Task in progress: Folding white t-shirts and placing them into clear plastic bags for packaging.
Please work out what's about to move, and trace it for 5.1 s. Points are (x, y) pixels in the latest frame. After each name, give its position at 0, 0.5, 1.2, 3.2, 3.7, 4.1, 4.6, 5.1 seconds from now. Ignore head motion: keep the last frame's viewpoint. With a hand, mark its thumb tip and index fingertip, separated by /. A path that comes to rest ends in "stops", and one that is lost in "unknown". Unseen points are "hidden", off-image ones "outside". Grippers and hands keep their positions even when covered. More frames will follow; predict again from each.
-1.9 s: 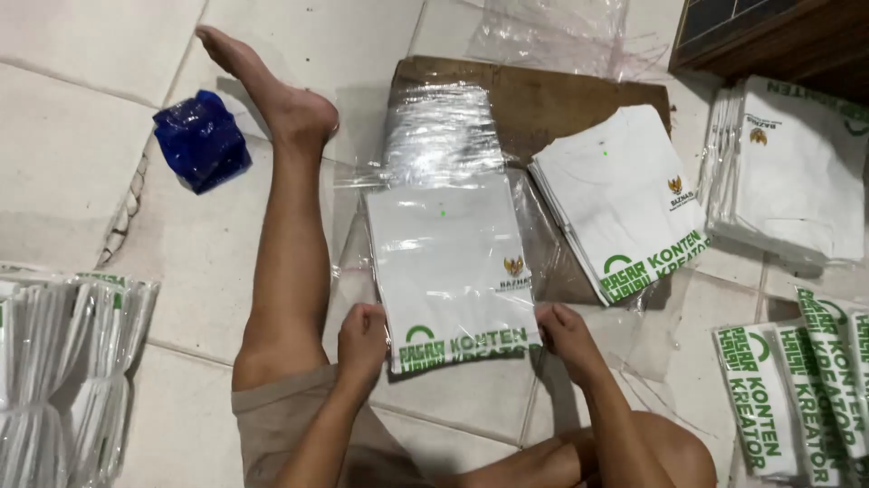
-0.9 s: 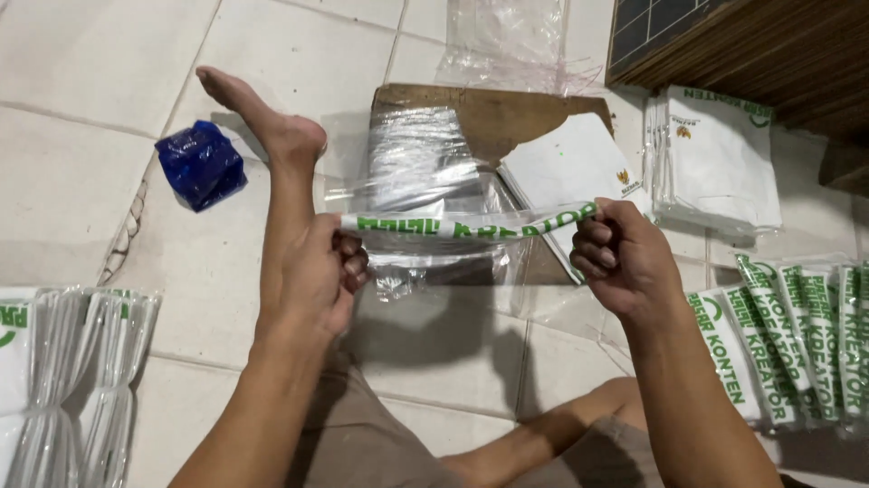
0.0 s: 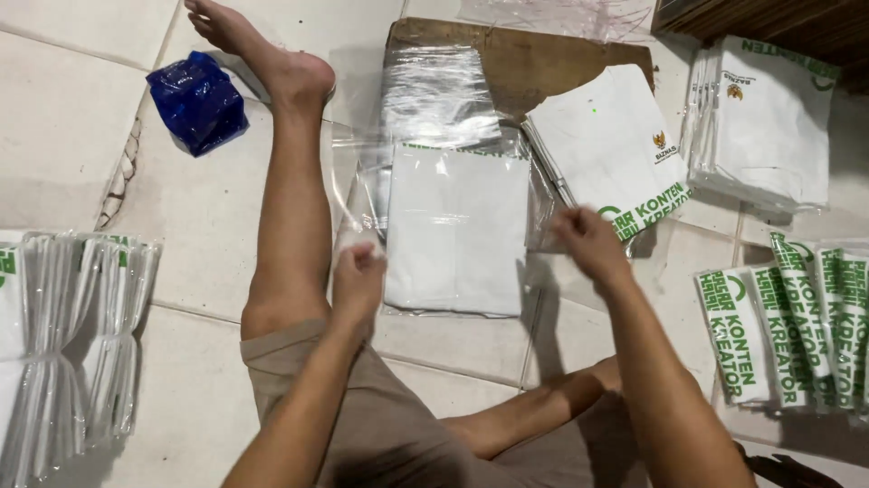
white t-shirt in clear plastic bag: (456, 228) (445, 248) (439, 254) (441, 245) (453, 250) (448, 243) (447, 241) (447, 232)
left hand: (382, 257)/(369, 246) (420, 315)/(392, 299) (375, 227)/(361, 226) (372, 178)/(380, 177) (381, 174)/(380, 174) (380, 178)/(379, 172) (377, 180)/(378, 171) (372, 180)/(378, 176)
right hand: (554, 223)/(558, 219) (515, 290)/(521, 303) (510, 304)/(523, 309) (776, 396)/(783, 416) (521, 180)/(525, 177) (506, 171)/(511, 168) (508, 168)/(507, 158) (508, 169)/(502, 162)

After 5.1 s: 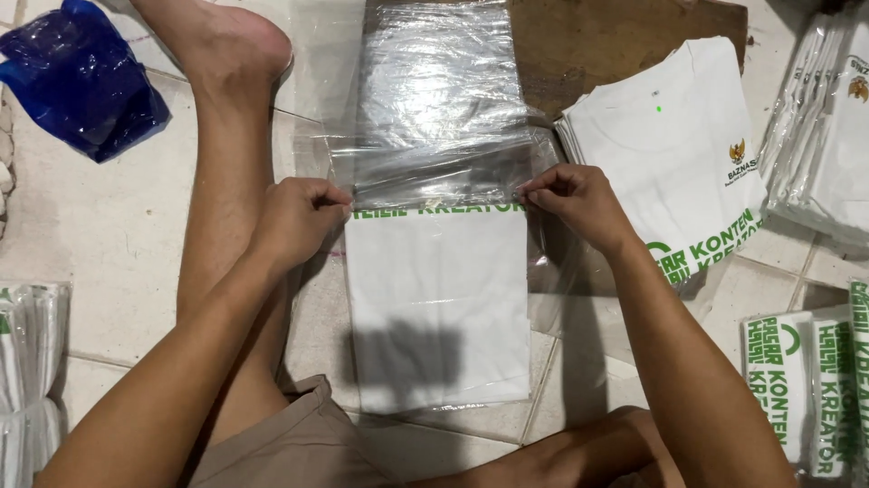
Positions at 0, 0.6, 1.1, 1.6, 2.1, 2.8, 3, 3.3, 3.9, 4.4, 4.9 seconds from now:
white t-shirt in clear plastic bag: (439, 304) (437, 309) (434, 309) (499, 384) outside outside outside hidden hidden hidden hidden
folded white t-shirt with green print: (665, 156) (665, 156) (665, 156) (665, 156) (665, 156) (665, 156) (670, 158) (673, 163) (636, 231) (640, 210) (628, 210)
left hand: (340, 208)/(350, 201) (341, 246)/(356, 241) (351, 266)/(343, 223) (365, 294)/(333, 229) (394, 338)/(380, 273) (518, 318)/(516, 269) (584, 297)/(589, 254) (602, 206)/(636, 161) (569, 211)/(578, 206) (651, 125)/(634, 110) (554, 156)/(555, 124)
right hand: (527, 197)/(520, 186) (533, 229)/(521, 226) (487, 226)/(477, 208) (586, 386)/(589, 371) outside (682, 324)/(684, 294) (640, 294)/(645, 279) (712, 276)/(702, 268) (684, 349)/(673, 341) (735, 260)/(732, 264) (668, 182)/(680, 178)

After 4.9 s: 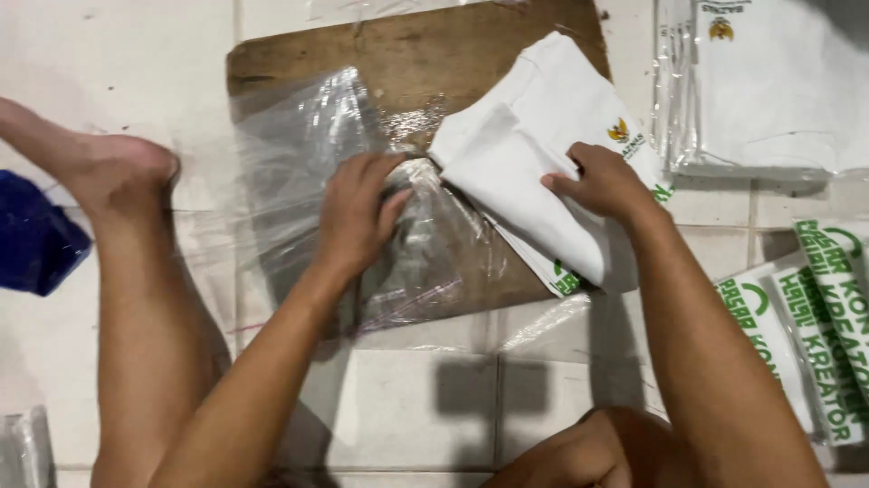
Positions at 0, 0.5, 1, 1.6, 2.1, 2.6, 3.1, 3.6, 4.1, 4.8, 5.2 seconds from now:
folded white t-shirt with green print: (543, 210) (548, 283) (486, 436) (450, 465) (456, 478) (438, 477) (377, 432) (404, 409) (392, 404) (395, 304) (421, 279)
clear plastic bag: hidden (326, 285) (326, 285) (336, 281) (342, 284) (328, 282) (332, 287) (332, 352) (352, 343) (357, 329) (360, 328)
left hand: (406, 193)/(396, 163) (339, 349)/(338, 305) (329, 360)/(322, 339) (323, 350)/(322, 337) (266, 356)/(274, 350) (283, 344)/(300, 343) (313, 360)/(317, 329) (333, 452)/(322, 417) (360, 409)/(351, 386) (353, 414)/(357, 391) (357, 429)/(305, 399)
right hand: (548, 180)/(567, 170) (542, 273)/(545, 237) (491, 432)/(496, 391) (460, 454)/(461, 410) (469, 467)/(476, 415) (450, 469)/(476, 418) (388, 426)/(392, 382) (405, 394)/(404, 360) (395, 387)/(396, 363) (448, 371)/(455, 358) (471, 357)/(505, 357)

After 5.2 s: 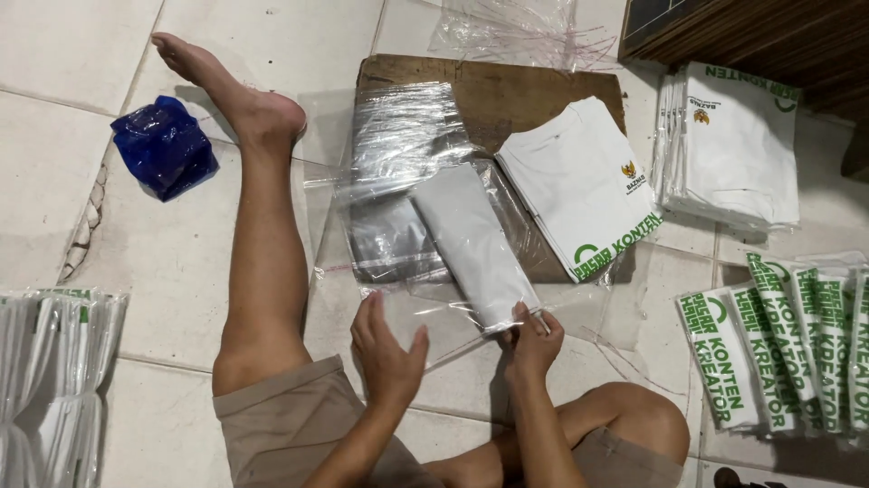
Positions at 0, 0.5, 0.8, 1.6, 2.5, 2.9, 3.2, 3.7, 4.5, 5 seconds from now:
folded white t-shirt with green print: (475, 249) (472, 245) (452, 254) (426, 241) (432, 265) (428, 268) (429, 273) (446, 176) (421, 304) (421, 317)
clear plastic bag: (437, 264) (443, 259) (445, 254) (424, 242) (432, 265) (428, 268) (429, 273) (446, 176) (421, 296) (420, 310)
left hand: (429, 335)/(394, 303) (473, 317)/(474, 319) (448, 330)/(454, 328) (446, 325)/(443, 304) (382, 299)/(370, 302) (369, 327)/(373, 327) (375, 318)/(383, 323) (316, 160)/(316, 182) (363, 298)/(344, 284) (351, 263)/(339, 266)
right hand: (517, 303)/(539, 315) (486, 316)/(494, 297) (433, 355)/(410, 322) (370, 240)/(359, 217) (508, 308)/(513, 308) (512, 298)/(511, 312) (514, 295)/(514, 311) (576, 161)/(588, 181) (502, 290)/(507, 282) (480, 263)/(488, 261)

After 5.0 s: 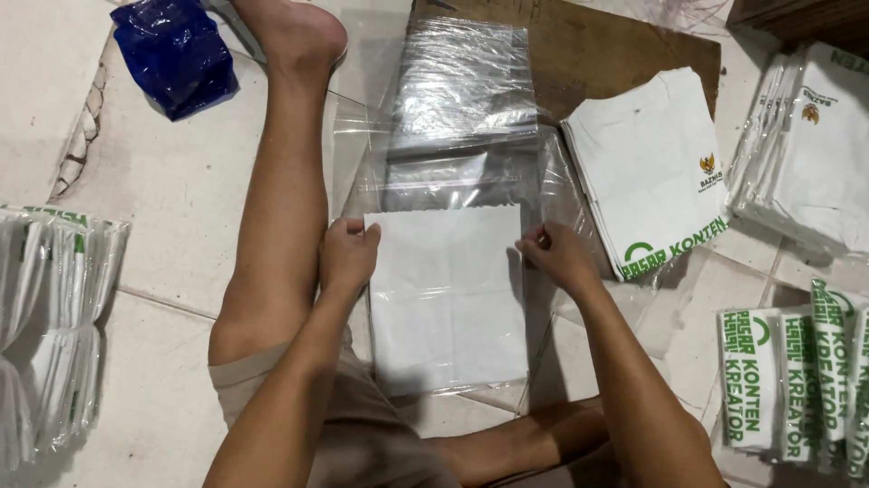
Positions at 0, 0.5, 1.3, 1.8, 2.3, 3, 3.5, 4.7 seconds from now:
folded white t-shirt with green print: (447, 298) (442, 286) (435, 284) (442, 293) (448, 295) (452, 285) (453, 281) (803, 335)
clear plastic bag: (447, 290) (442, 277) (434, 275) (443, 285) (448, 288) (452, 280) (453, 281) (803, 335)
left hand: (379, 228)/(364, 228) (371, 191)/(375, 188) (365, 191)/(372, 183) (367, 192)/(371, 184) (370, 194)/(367, 193) (376, 185)/(378, 181) (373, 205)/(379, 199) (370, 245)/(364, 211)
right hand: (522, 249)/(530, 247) (399, 182)/(399, 177) (501, 119)/(497, 114) (774, 485)/(761, 453) (520, 194)/(529, 201) (525, 186)/(526, 182) (530, 205)/(523, 197) outside

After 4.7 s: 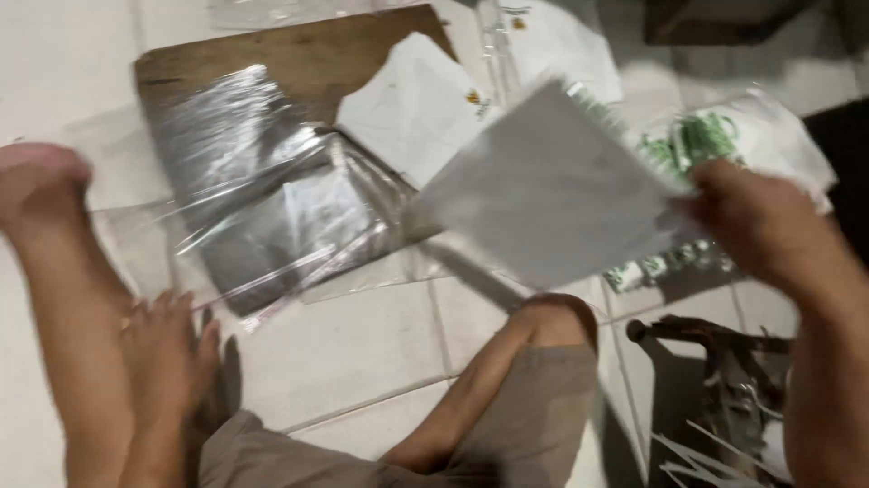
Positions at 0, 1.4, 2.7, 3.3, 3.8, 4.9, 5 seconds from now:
folded white t-shirt with green print: (557, 190) (701, 127) hidden hidden hidden hidden hidden
clear plastic bag: (557, 190) (701, 127) hidden hidden hidden hidden hidden
folded white t-shirt with green print: (414, 106) (436, 112) (429, 152) (433, 195) (401, 321) (389, 355) (393, 355)
left hand: (214, 325)/(191, 298) (380, 209)/(378, 179) (395, 112)/(385, 102) (238, 288)/(225, 266) (237, 261)/(238, 275) (269, 290)/(256, 291) (266, 290)/(260, 289)
right hand: (682, 205)/(688, 215) (472, 191)/(466, 189) (423, 146)/(433, 122) (441, 166)/(437, 141) (419, 295)/(419, 277) (397, 325)/(392, 298) (400, 325)/(409, 297)

